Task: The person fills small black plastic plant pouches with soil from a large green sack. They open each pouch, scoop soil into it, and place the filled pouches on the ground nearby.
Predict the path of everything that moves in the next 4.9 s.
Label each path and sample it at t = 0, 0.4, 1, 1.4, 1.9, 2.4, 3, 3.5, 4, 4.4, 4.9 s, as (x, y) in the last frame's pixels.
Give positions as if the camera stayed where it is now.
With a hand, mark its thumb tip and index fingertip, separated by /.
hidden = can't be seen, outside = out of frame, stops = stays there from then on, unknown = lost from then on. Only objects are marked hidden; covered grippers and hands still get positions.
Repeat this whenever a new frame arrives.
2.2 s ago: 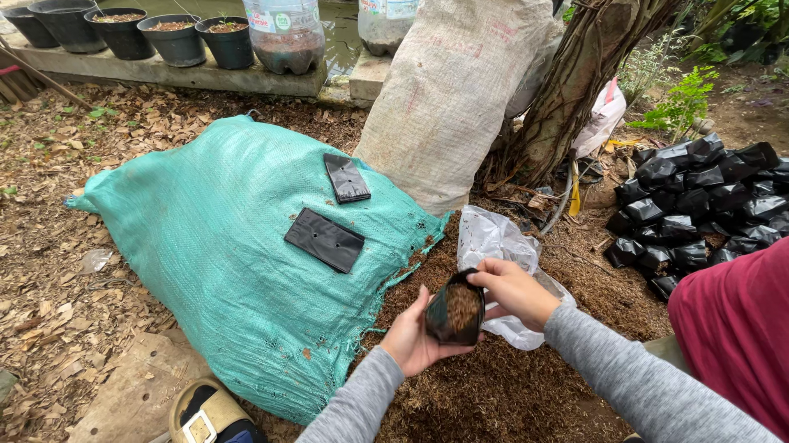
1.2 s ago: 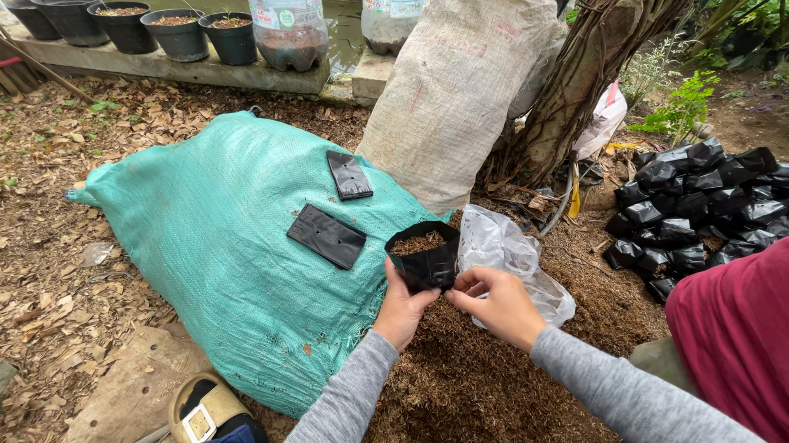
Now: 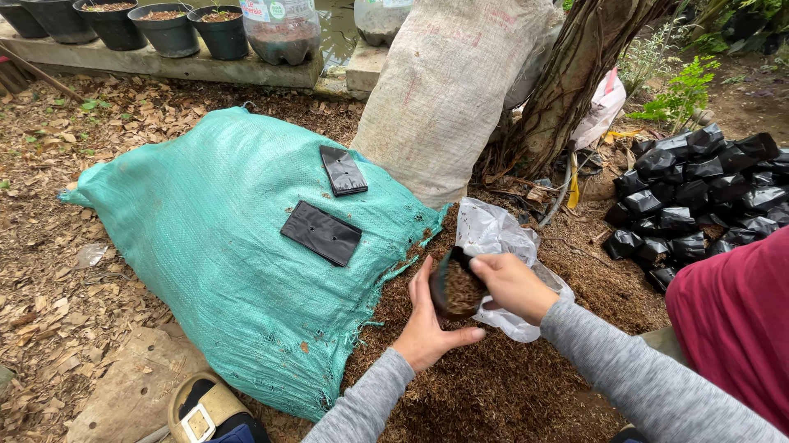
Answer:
black plastic pouch with soil: (456, 287) (464, 307) (469, 303) (469, 302) (444, 277) (449, 283) (450, 316) (451, 304) (477, 313) (469, 308) (481, 303)
left hand: (476, 331)/(427, 256) (428, 291)/(467, 301) (440, 306)/(487, 312) (441, 305)/(484, 311) (417, 281)/(419, 267) (439, 285)/(430, 271) (419, 286)/(458, 295) (412, 286)/(443, 289) (453, 325)/(467, 305) (450, 332)/(456, 305) (457, 334)/(455, 294)
right hand: (475, 263)/(462, 271) (477, 269)/(472, 270) (472, 276)/(474, 264) (476, 280)/(477, 270) (474, 269)/(475, 279) (475, 278)/(475, 286) (473, 282)/(478, 291) (477, 289)/(496, 297) (482, 286)/(487, 281) (494, 293)/(502, 290) (497, 282)/(507, 280)

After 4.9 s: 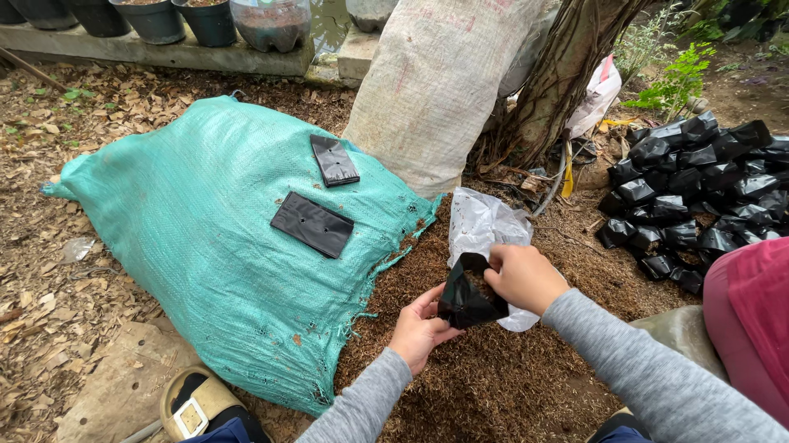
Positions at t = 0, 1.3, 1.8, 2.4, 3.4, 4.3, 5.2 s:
black plastic pouch with soil: (471, 293) (468, 310) (444, 293) (389, 284) (404, 290) (400, 281) (428, 294)
left hand: (447, 325)/(446, 284) (456, 340)/(445, 284) (451, 327)/(413, 276) (394, 313)/(364, 274) (415, 314)/(379, 270) (420, 302)/(370, 267) (384, 275)/(425, 273)
right hand: (487, 271)/(498, 269) (486, 284)/(494, 279) (466, 281)/(451, 277) (443, 311)/(420, 285) (415, 274)/(416, 259) (424, 274)/(430, 282) (434, 268)/(432, 264)

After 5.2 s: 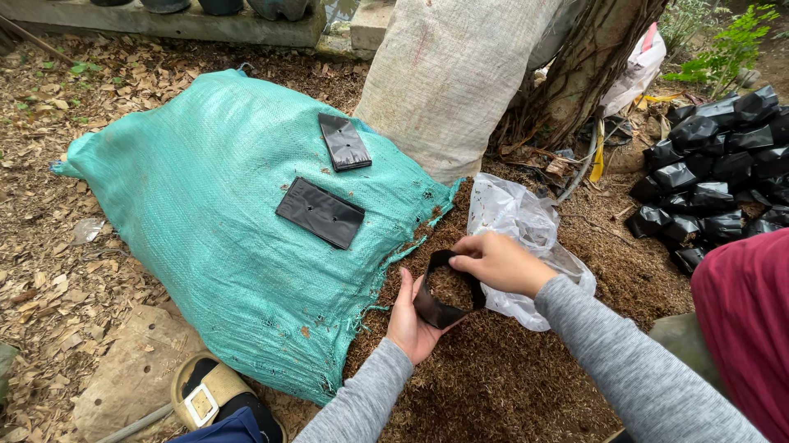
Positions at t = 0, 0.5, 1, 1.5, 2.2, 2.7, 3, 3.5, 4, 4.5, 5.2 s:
black plastic pouch with soil: (448, 290) (444, 284) (396, 253) (449, 260) (500, 227) (548, 279) hidden hidden hidden hidden hidden
stack of flat black pouches: (320, 213) (320, 213) (320, 213) (320, 213) (320, 213) (320, 213) (320, 213) (320, 213) (343, 213) (335, 235) (374, 257)
left hand: (401, 269)/(444, 267) (415, 271)/(435, 268) (354, 250)/(389, 231) (327, 249)/(331, 251) (377, 267)/(370, 269) (334, 203)/(320, 215) (301, 126)/(296, 132) (341, 282)/(336, 231) (340, 282)/(333, 231) (351, 215)/(322, 204) (404, 268)/(367, 200)
right hand: (455, 265)/(453, 259) (458, 254)/(459, 252) (423, 221)/(415, 233) (481, 246)/(469, 248) (524, 225)/(523, 213) (554, 219)/(556, 228) (566, 169)/(576, 130) (376, 238)/(372, 211) (366, 232)/(371, 220) (356, 255)/(354, 248) (394, 234)/(390, 230)

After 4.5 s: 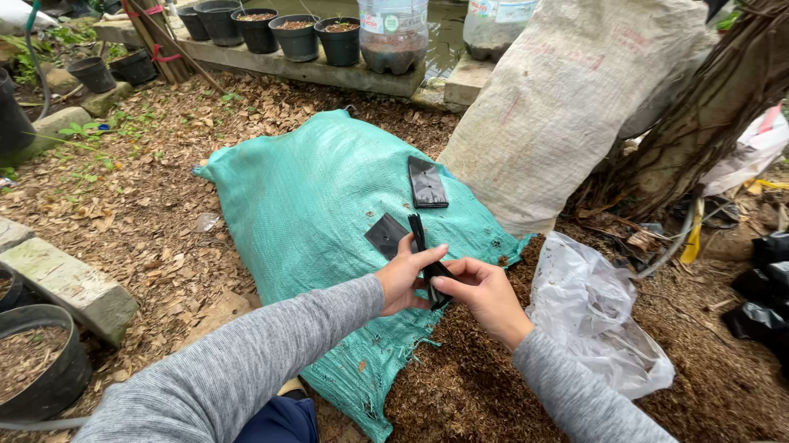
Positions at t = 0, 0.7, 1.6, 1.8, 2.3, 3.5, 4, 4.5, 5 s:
stack of flat black pouches: (427, 260) (458, 286) (457, 289) (458, 289) (457, 290) (457, 296) (456, 299) (447, 290) (442, 292)
empty black plastic pouch: hidden hidden hidden hidden hidden hidden hidden (471, 270) (478, 286)
left hand: (445, 244)/(414, 232) (485, 303)/(457, 234) (471, 277)/(466, 241) (472, 277)/(472, 245) (476, 278)/(464, 239) (472, 288)/(458, 244) (476, 294)/(459, 245) (455, 279)/(462, 261) (444, 286)/(439, 250)
right hand: (441, 282)/(440, 276) (481, 269)/(476, 265) (488, 269)/(478, 267) (488, 269)/(477, 268) (488, 268)/(478, 268) (489, 266)/(480, 269) (486, 270)/(481, 268) (490, 267)/(484, 267) (485, 288)/(481, 293)

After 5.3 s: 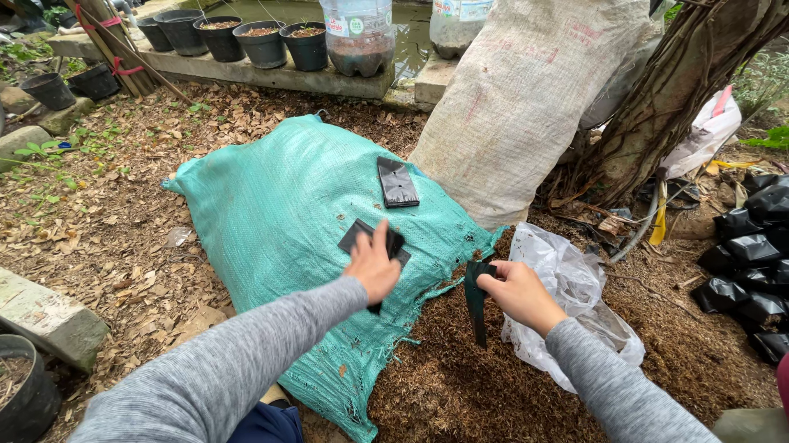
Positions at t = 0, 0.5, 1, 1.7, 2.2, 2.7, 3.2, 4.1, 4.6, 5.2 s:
stack of flat black pouches: (385, 252) (364, 235) stops
empty black plastic pouch: (477, 295) (504, 269) (502, 288) (499, 316) (499, 302) (498, 301) (494, 298) (491, 295) (497, 309) (493, 306)
left hand: (391, 271)/(382, 224) (495, 343)/(462, 280) (488, 311)/(477, 305) (495, 319)/(469, 327) (492, 310)/(484, 313) (483, 304)/(474, 302) (483, 305)/(476, 303) (461, 305)/(448, 307) (470, 320)/(475, 302) (465, 325)/(472, 308)
right hand: (481, 280)/(478, 287) (529, 251)/(520, 255) (522, 264)/(518, 263) (514, 321)/(509, 307) (521, 302)/(513, 297) (504, 305)/(511, 290) (508, 298)/(505, 276) (524, 288)/(524, 272) (525, 301)/(524, 281) (478, 333)/(476, 319)

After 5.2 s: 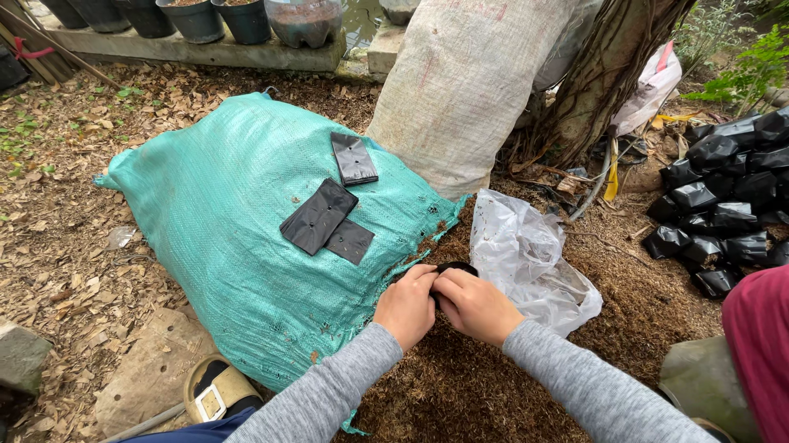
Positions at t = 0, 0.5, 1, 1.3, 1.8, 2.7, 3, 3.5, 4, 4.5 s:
empty black plastic pouch: (454, 273) (447, 284) (452, 290) (451, 290) (435, 292) (414, 269) (413, 264) (436, 266) (467, 272) hidden
translucent white plastic bag: (528, 262) (528, 262) (528, 262) (528, 262) (518, 264) (502, 271) (504, 275) (519, 281) (549, 262) (556, 261)
left hand: (427, 295)/(434, 278) (427, 301)/(434, 285) (433, 308)/(442, 290) (430, 312)/(441, 292) (415, 292)/(417, 277) (392, 267)/(397, 259) (395, 267)/(399, 252) (441, 269)/(417, 248) (454, 274)/(459, 263) (464, 287)/(467, 285)
right hand: (441, 301)/(437, 288) (440, 315)/(436, 306) (439, 318)/(438, 315) (434, 320)/(435, 317) (534, 259)/(529, 257) (463, 292)/(466, 247) (470, 296)/(458, 260) (492, 271)/(494, 260) (522, 240)/(515, 227) (532, 238)/(523, 233)

